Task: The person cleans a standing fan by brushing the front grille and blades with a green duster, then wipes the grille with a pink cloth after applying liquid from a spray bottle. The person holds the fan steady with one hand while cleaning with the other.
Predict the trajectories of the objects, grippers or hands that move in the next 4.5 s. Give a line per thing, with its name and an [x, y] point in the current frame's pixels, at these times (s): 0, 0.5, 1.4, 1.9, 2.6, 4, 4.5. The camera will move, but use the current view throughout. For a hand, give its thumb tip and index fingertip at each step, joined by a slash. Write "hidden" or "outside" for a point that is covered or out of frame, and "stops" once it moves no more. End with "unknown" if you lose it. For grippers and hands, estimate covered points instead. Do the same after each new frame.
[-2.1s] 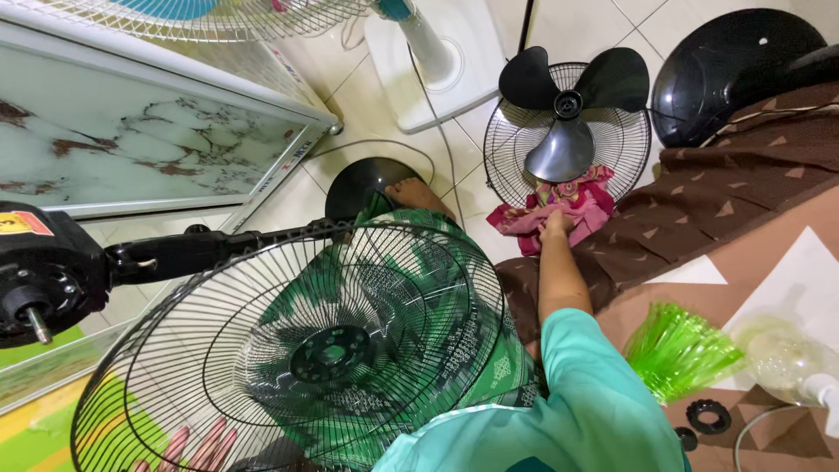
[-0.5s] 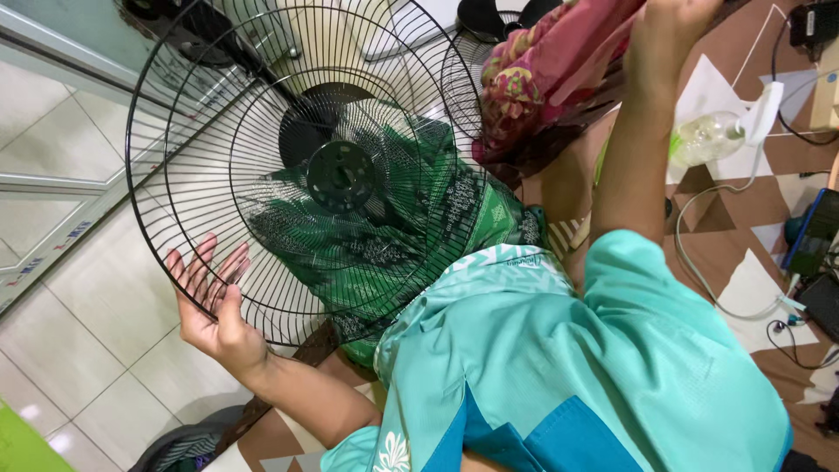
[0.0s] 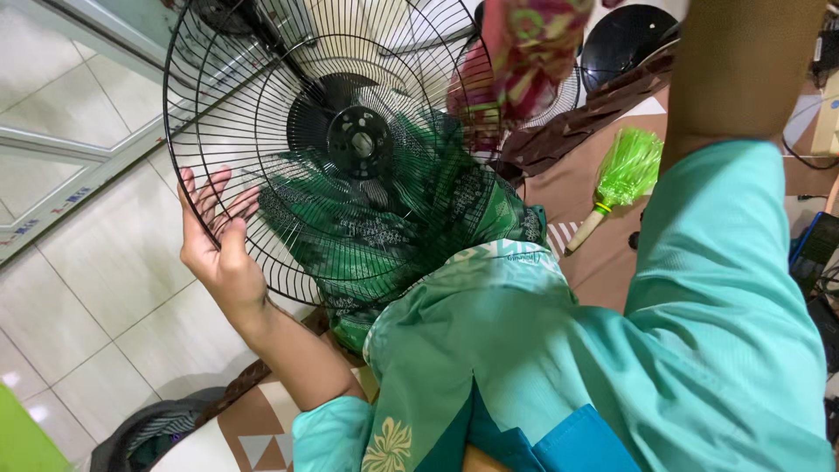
black wire fan grille: [357, 142] [342, 151] [339, 151] [334, 146] [355, 133] [344, 130] [319, 132]
pink patterned cloth: hidden [375, 142] [420, 131] [360, 148] [401, 175] [393, 179] [344, 192]
clear spray bottle with white trigger: [716, 144] [716, 144] [716, 144] [716, 144] [716, 144] [763, 105] [408, 176]
left hand: [237, 222]/[191, 169] [243, 255]/[197, 209] [249, 269]/[205, 222] [245, 264]/[203, 220] [256, 241]/[211, 193] [264, 242]/[220, 199] [229, 254]/[180, 204]

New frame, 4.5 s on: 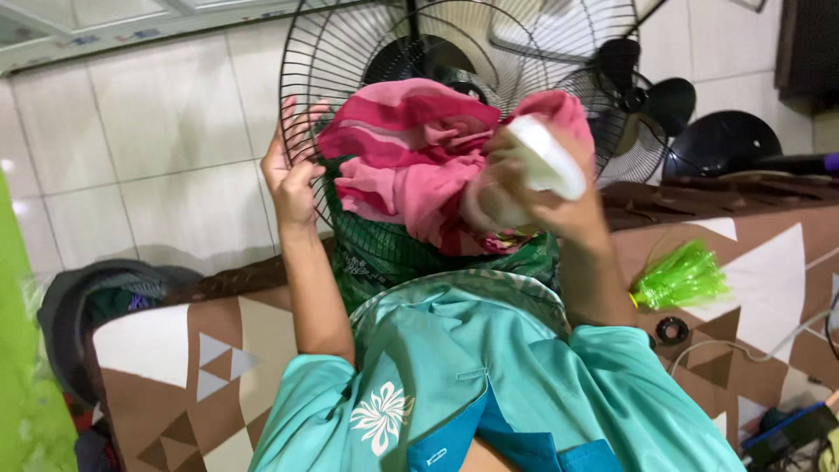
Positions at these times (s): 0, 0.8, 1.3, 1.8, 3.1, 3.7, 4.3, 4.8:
black wire fan grille: [448, 100] [445, 97] [448, 97] [448, 97] [405, 88] [398, 92] [397, 98] [399, 100]
pink patterned cloth: [439, 164] [430, 167] [431, 166] [427, 168] [401, 154] [379, 180] [389, 182] [378, 188]
clear spray bottle with white trigger: [516, 181] [468, 175] [496, 187] [488, 168] [411, 243] [440, 227] [474, 188] [433, 171]
left hand: [311, 166]/[293, 98] [309, 177]/[289, 111] [310, 175]/[291, 109] [312, 180]/[291, 112] [276, 185]/[232, 120] [275, 186]/[231, 122] [275, 192]/[231, 130] [278, 195]/[236, 131]
right hand: [504, 177]/[512, 143] [462, 156]/[466, 136] [513, 161]/[516, 143] [503, 133]/[510, 116] [391, 256]/[382, 237] [420, 239]/[400, 211] [481, 172]/[485, 155] [458, 169]/[455, 146]

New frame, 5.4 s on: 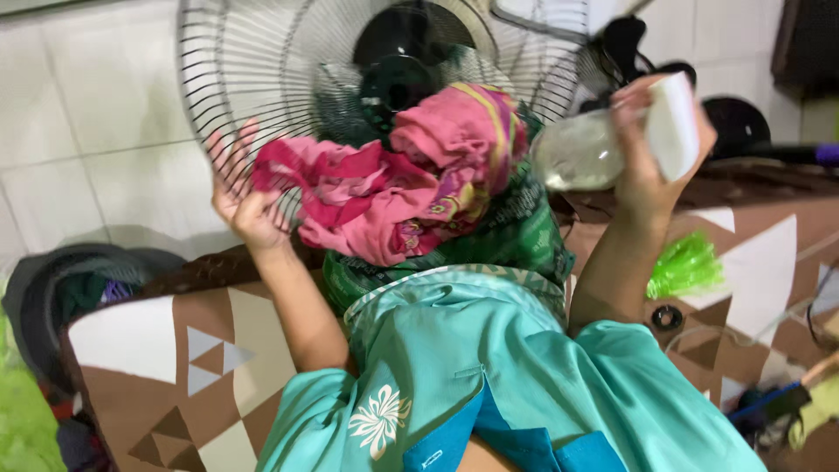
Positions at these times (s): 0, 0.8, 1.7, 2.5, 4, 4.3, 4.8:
black wire fan grille: [393, 92] [359, 131] [374, 118] [464, 59] [480, 65] [464, 68] [454, 66]
pink patterned cloth: [400, 177] [402, 196] [423, 181] [429, 146] [390, 51] outside outside
clear spray bottle with white trigger: [610, 144] [538, 109] hidden hidden hidden hidden hidden
left hand: [269, 196]/[219, 131] [291, 210]/[238, 165] [318, 192]/[264, 145] [325, 167]/[290, 88] [323, 155]/[298, 70] [325, 162]/[304, 70] [318, 146]/[297, 52]
right hand: [619, 104]/[630, 94] [539, 87]/[546, 93] [526, 87]/[541, 80] [486, 118]/[491, 103] [375, 26]/[373, 12] outside outside

